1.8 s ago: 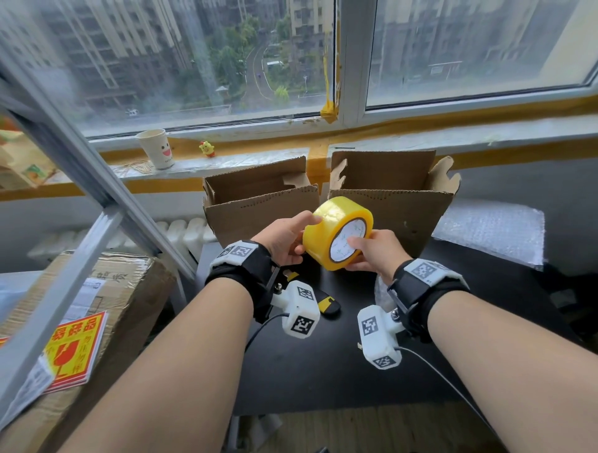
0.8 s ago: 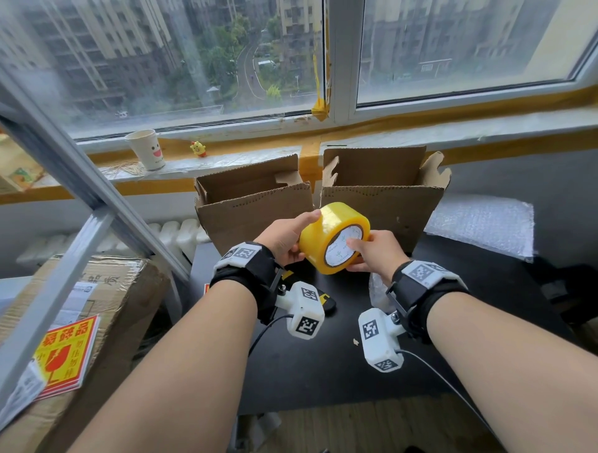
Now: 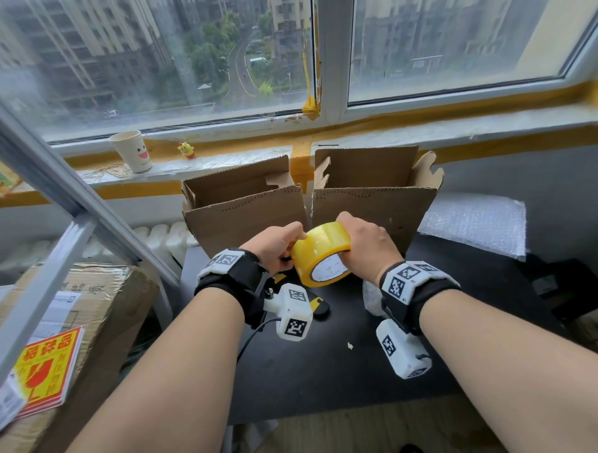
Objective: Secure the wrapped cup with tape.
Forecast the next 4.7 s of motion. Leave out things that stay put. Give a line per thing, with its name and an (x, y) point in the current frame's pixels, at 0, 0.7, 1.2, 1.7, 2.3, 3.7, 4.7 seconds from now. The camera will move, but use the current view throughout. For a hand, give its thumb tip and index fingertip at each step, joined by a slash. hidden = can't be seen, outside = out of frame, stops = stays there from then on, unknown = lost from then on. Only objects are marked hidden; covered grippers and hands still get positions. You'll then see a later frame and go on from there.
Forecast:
yellow tape roll: (322, 254) (328, 253) (330, 256) (335, 264) (340, 274) (347, 269) (336, 264)
left hand: (301, 235)/(303, 240) (307, 233)/(312, 239) (315, 234)/(314, 240) (312, 232)/(325, 230) (308, 238)/(314, 244) (318, 228)/(320, 231) (313, 216)/(319, 221)
right hand: (340, 243)/(339, 234) (348, 242)/(348, 235) (349, 243)/(348, 236) (350, 247)/(351, 240) (354, 256)/(353, 249) (365, 256)/(364, 257) (355, 254)/(359, 255)

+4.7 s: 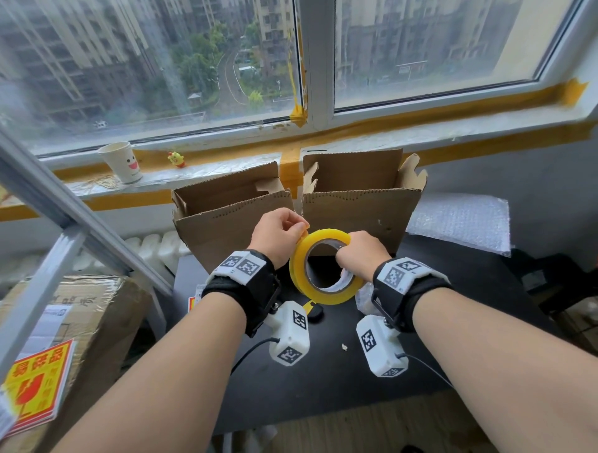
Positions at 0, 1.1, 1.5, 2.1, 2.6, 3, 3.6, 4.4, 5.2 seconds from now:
yellow tape roll: (326, 266) (344, 254) (341, 234) (405, 253) (437, 278) (430, 285) (422, 288) (423, 289) (443, 278)
bubble-wrapped cup: (365, 299) (365, 299) (365, 299) (365, 299) (365, 299) (365, 299) (365, 299) (375, 287) (366, 289)
left hand: (302, 219)/(308, 224) (308, 195)/(314, 196) (349, 191)/(354, 184) (366, 191)/(371, 186) (347, 247)/(344, 238) (351, 270)/(342, 266) (359, 270)/(358, 271) (399, 302)/(383, 258) (380, 289)/(360, 257)
right hand: (345, 256)/(349, 256) (354, 270)/(361, 271) (361, 241)/(373, 250) (388, 224)/(404, 241) (404, 247)/(443, 257) (402, 268)/(435, 267) (398, 272)/(424, 275) (394, 271)/(422, 276) (415, 266)/(442, 275)

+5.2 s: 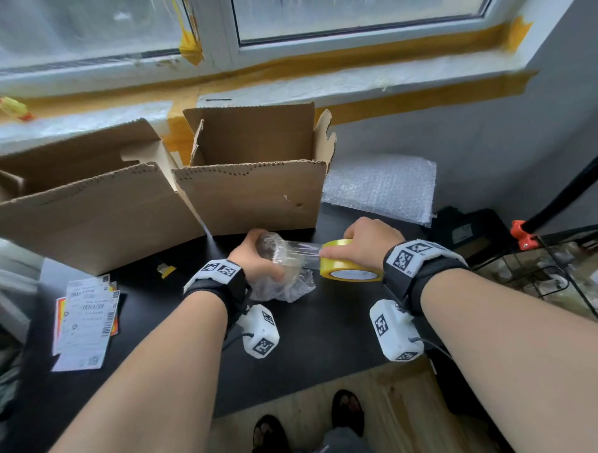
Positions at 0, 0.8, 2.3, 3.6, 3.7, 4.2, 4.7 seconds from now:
yellow tape roll: (350, 262) (326, 274) (312, 277) (293, 284) (293, 283) (281, 291) (281, 291)
bubble-wrapped cup: (282, 268) (270, 263) (265, 272) (252, 277) stops
yellow and black utility knife: (174, 278) (174, 278) (174, 278) (174, 278) (174, 278) (188, 295) (156, 278)
left hand: (284, 277)/(269, 236) (255, 275)/(269, 260) (274, 263)/(265, 246) (243, 247)/(237, 248) (211, 252)/(206, 253) (204, 289)/(189, 297) (192, 266)/(173, 262)
right hand: (321, 251)/(351, 258) (298, 258)/(331, 260) (287, 256)/(326, 265) (283, 258)/(298, 258) (282, 253)/(301, 258) (290, 240)/(299, 249) (227, 271)/(236, 255)

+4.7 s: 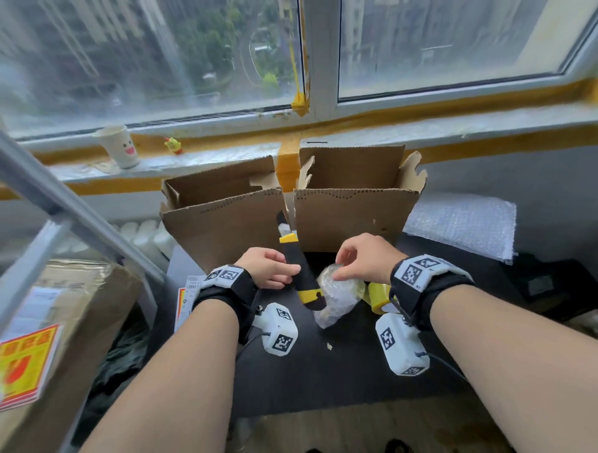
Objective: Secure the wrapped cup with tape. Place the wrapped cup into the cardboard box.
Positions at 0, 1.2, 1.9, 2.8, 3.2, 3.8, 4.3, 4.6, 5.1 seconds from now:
yellow tape roll: (378, 296) (378, 296) (378, 296) (463, 300) (414, 281) (398, 307) (402, 315) stops
bubble-wrapped cup: (338, 293) (342, 300) (335, 293) (323, 272) (323, 277) (319, 281) (303, 243) (283, 207) (250, 159)
yellow and black utility knife: (299, 266) (386, 303) (390, 296) (407, 264) (381, 254) (397, 299) stops
left hand: (300, 270)/(286, 264) (338, 310)/(344, 275) (337, 293)/(330, 265) (320, 269)/(308, 255) (315, 276)/(309, 263) (308, 281)/(300, 263) (279, 237)/(293, 235) (266, 193)/(271, 196) (178, 200)/(185, 196)
right hand: (331, 276)/(336, 264) (384, 301)/(387, 310) (390, 295)/(391, 299) (413, 275)/(424, 292) (388, 272)/(398, 278) (417, 303)/(407, 299) (325, 256)/(310, 236) (299, 207)/(289, 196) (275, 160)/(263, 157)

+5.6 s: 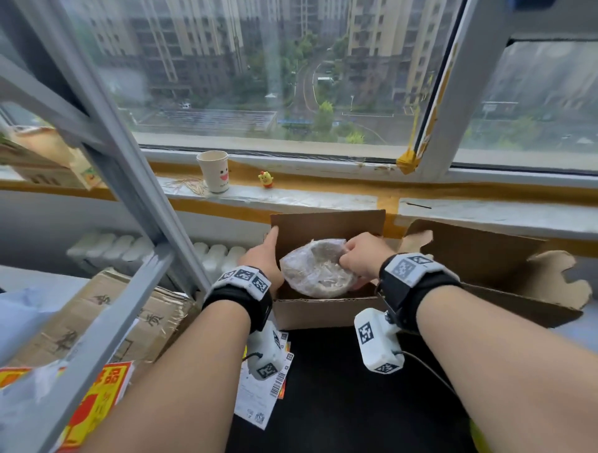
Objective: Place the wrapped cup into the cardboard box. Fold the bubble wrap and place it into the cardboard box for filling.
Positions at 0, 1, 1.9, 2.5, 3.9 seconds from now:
bubble-wrapped cup: (319, 268) (318, 290) hidden hidden hidden
single bubble wrap sheet: (575, 330) (575, 330) (575, 330) (575, 330) (592, 364)
left hand: (273, 271)/(275, 222) (266, 278)/(280, 226) (432, 238)/(436, 237) (494, 265)/(497, 271) (486, 255)/(486, 258)
right hand: (345, 264)/(340, 267) (347, 288)/(346, 288) (534, 259)/(529, 267) outside/(596, 336) (557, 368)/(581, 381)

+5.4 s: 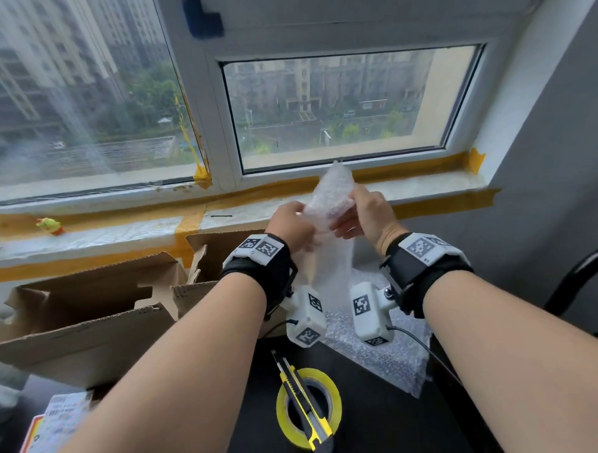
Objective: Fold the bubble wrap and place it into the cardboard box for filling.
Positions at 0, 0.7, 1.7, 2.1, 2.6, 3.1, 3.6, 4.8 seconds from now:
single bubble wrap sheet: (329, 219) (290, 216) (291, 223) (287, 220) (271, 222) (255, 238) (249, 236) (238, 231)
stack of bubble wrap sheets: (383, 341) (365, 318) (353, 337) (346, 342) (330, 355) (342, 359) (336, 391) (336, 391)
left hand: (310, 230)/(315, 217) (262, 220)/(264, 214) (263, 225)/(265, 217) (258, 224)/(260, 215) (243, 227)/(245, 217) (219, 241)/(219, 232) (212, 237)/(219, 225) (190, 217)/(179, 209)
right hand: (350, 190)/(333, 213) (351, 319)/(366, 269) (335, 328)/(354, 324) (334, 337)/(344, 333) (311, 335)/(335, 336) (346, 317)/(354, 302) (323, 254)/(317, 256) (297, 211)/(295, 204)

